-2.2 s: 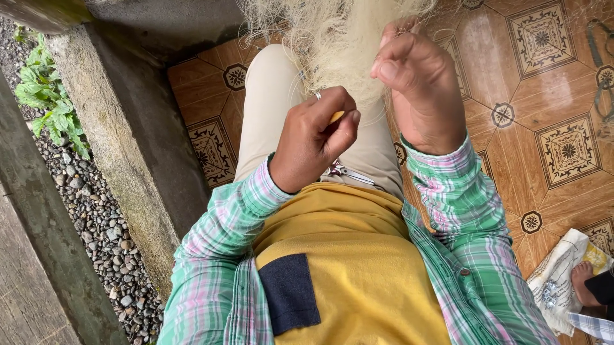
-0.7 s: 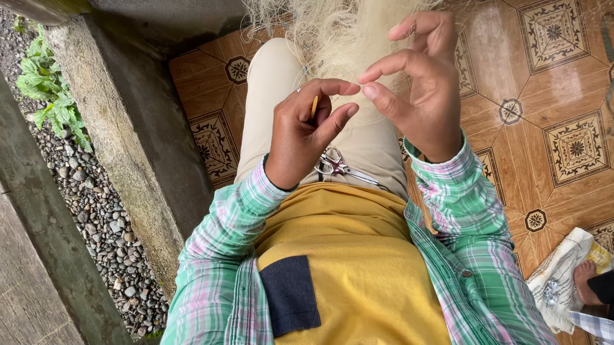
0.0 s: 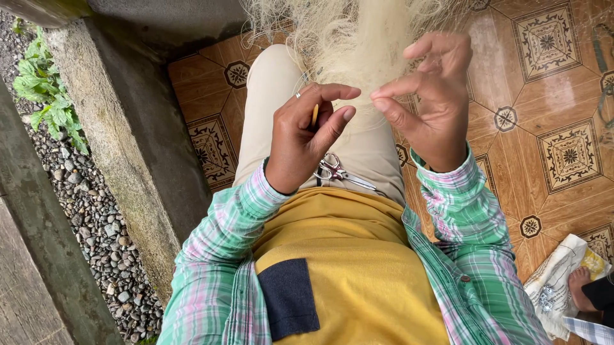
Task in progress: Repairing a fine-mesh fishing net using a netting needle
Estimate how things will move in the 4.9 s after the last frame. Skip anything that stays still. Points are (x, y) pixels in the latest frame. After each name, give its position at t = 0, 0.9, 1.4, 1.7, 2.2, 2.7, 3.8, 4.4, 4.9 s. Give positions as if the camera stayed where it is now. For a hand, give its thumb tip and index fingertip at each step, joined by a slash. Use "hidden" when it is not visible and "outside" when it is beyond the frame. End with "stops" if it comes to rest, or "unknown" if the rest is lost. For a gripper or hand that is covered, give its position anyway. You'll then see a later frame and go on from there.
yellow-brown netting needle: (315, 116) (303, 143) (321, 128) (313, 129) (324, 135) (348, 140) (352, 143) (316, 136) (310, 110)
cream fine-mesh fishing net: (359, 46) (360, 48) (361, 49) (365, 51) (366, 50) (362, 44) (372, 40) stops
left hand: (353, 109)/(355, 94) (297, 118)/(312, 120) (351, 126)/(359, 128) (342, 125)/(349, 133) (354, 134)/(358, 140) (375, 139)/(372, 143) (380, 143)/(377, 148) (296, 93)/(319, 78) (302, 104)/(332, 109)
right hand: (377, 94)/(378, 95) (379, 92)/(380, 93) (404, 86)/(377, 90) (402, 89)/(382, 95) (401, 91)/(386, 94) (396, 111)/(390, 104) (405, 113)/(390, 111) (409, 96)/(409, 98) (419, 96)/(417, 95)

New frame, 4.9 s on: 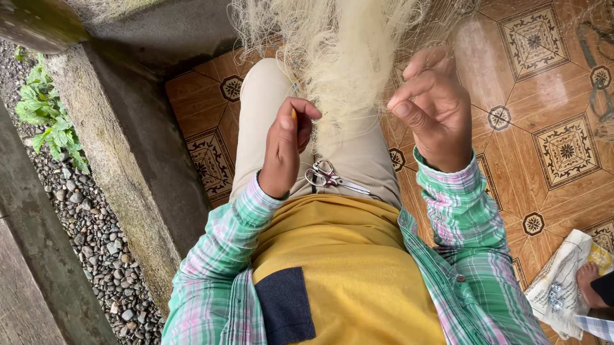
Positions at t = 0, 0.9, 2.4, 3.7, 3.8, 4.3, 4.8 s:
yellow-brown netting needle: (295, 121) (312, 123) (418, 163) (395, 211) (381, 211) (377, 223) (323, 132)
left hand: (286, 116)/(317, 119) (362, 105)/(350, 110) (442, 244)/(445, 248) (388, 211)/(398, 207) (378, 212)/(385, 210) (370, 225)/(375, 221) (355, 124)/(369, 112)
right hand: (397, 103)/(396, 101) (385, 115)/(387, 115) (386, 101)/(383, 101) (413, 99)/(410, 99) (414, 98)/(413, 98) (414, 101)/(409, 101) (408, 111)/(404, 109)

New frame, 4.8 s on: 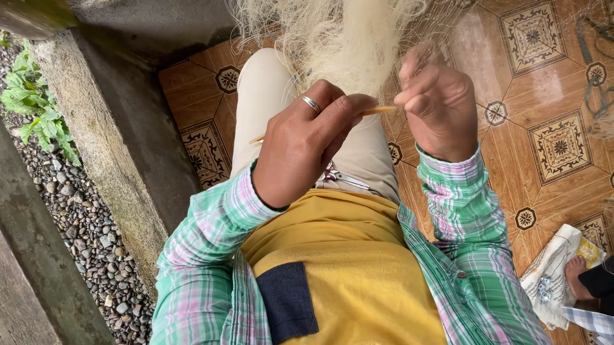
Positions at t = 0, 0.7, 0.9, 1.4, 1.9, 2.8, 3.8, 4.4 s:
yellow-brown netting needle: (324, 123) (328, 119) (357, 117) (335, 156) (314, 157) (331, 176) (295, 137) (300, 125)
left hand: (357, 115)/(372, 102) (361, 114)/(364, 110) (369, 122)/(374, 112) (358, 175)/(364, 163) (375, 187)/(389, 183) (362, 188)/(340, 135) (319, 123)/(333, 134) (322, 114)/(325, 131)
right hand: (411, 102)/(406, 100) (400, 111)/(393, 104) (395, 106)/(391, 103) (393, 99)/(392, 98) (394, 101)/(392, 100) (405, 75)/(405, 71) (389, 91)/(389, 89) (373, 102)/(379, 100)

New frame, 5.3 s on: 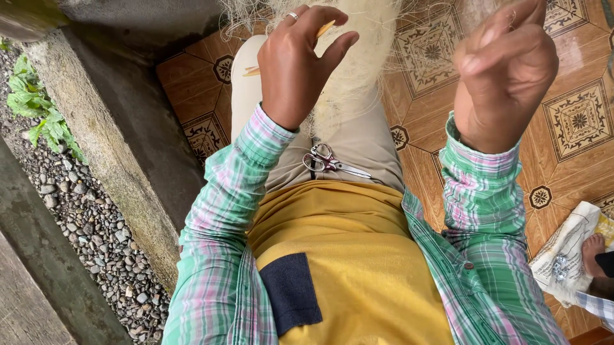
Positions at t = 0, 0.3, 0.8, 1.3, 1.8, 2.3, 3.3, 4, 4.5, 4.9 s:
yellow-brown netting needle: (293, 50) (305, 35) (315, 52) (298, 58) (299, 85) (275, 99) (269, 95) (289, 123) (292, 122) (298, 134)
cream fine-mesh fishing net: (361, 48) (363, 24) (358, 35) (346, 27) (346, 31) (340, 41) (331, 39) (327, 38) (332, 35) (333, 36)
left hand: (356, 34)/(339, 25) (388, 37)/outside (319, 66)/(331, 46) (309, 74)/(318, 40) (317, 93)/(319, 61) (293, 100)/(293, 73) (282, 101)/(283, 70) (310, 107)/(314, 87) (313, 104)/(318, 88) (320, 124)/(330, 110)
right hand: (462, 43)/(477, 67) (446, 61)/(462, 76) (406, 50)/(432, 37) (449, 64)/(465, 39) (431, 78)/(433, 75) (402, 78)/(383, 55) (372, 70)/(364, 75) (342, 87)/(356, 51) (374, 67)/(379, 64) (344, 105)/(333, 82)

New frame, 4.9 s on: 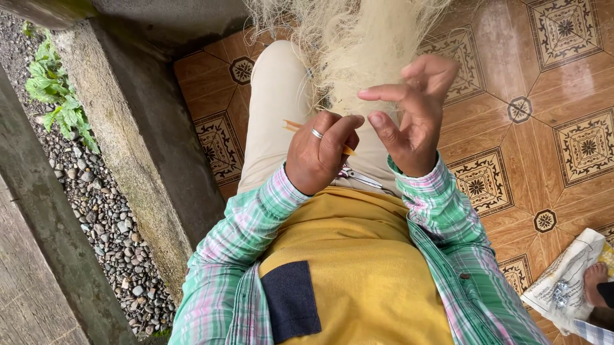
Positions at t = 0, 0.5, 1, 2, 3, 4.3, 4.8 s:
yellow-brown netting needle: (320, 138) (347, 154) (378, 164) (367, 161) (324, 160) (350, 155) (328, 133)
cream fine-mesh fishing net: (370, 46) (358, 46) (353, 48) (357, 49) (362, 53) (361, 43) (370, 39)
left hand: (342, 130)/(356, 117) (393, 153)/(394, 140) (421, 162)/(438, 159) (409, 166)/(425, 155) (345, 144)/(355, 132) (376, 137)/(386, 129) (352, 117)/(362, 108)
right hand: (375, 113)/(363, 90) (415, 76)/(404, 73) (381, 111)/(381, 76) (387, 100)/(391, 102) (426, 104)/(431, 99) (430, 49)/(419, 35) (469, 80)/(481, 84)

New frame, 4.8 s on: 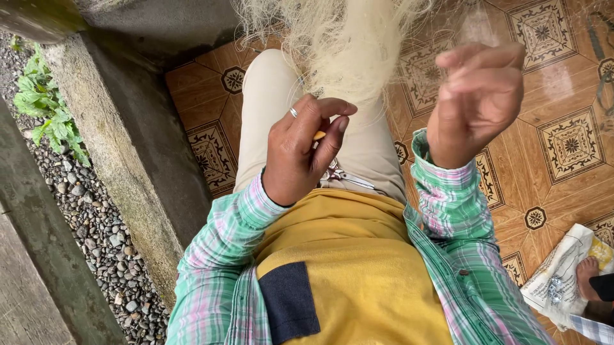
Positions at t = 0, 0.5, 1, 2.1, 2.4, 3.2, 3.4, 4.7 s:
yellow-brown netting needle: (318, 136) (285, 93) (347, 147) (391, 160) (394, 165) (353, 153) (349, 150) (326, 91)
cream fine-mesh fishing net: (353, 46) (355, 51) (355, 49) (359, 50) (360, 49) (359, 52) (359, 50) (344, 32)
left hand: (339, 119)/(349, 111) (315, 76)/(322, 71) (392, 142)/(405, 131) (438, 187)/(456, 157) (443, 186)/(458, 163) (395, 145)/(407, 135) (387, 137)/(398, 129) (363, 103)/(357, 109)
right hand: (447, 81)/(459, 85) (479, 75)/(494, 84) (437, 63)/(404, 51) (398, 64)/(384, 49) (397, 66)/(387, 55) (392, 71)/(395, 70) (395, 82)/(401, 77) (372, 114)/(379, 111)

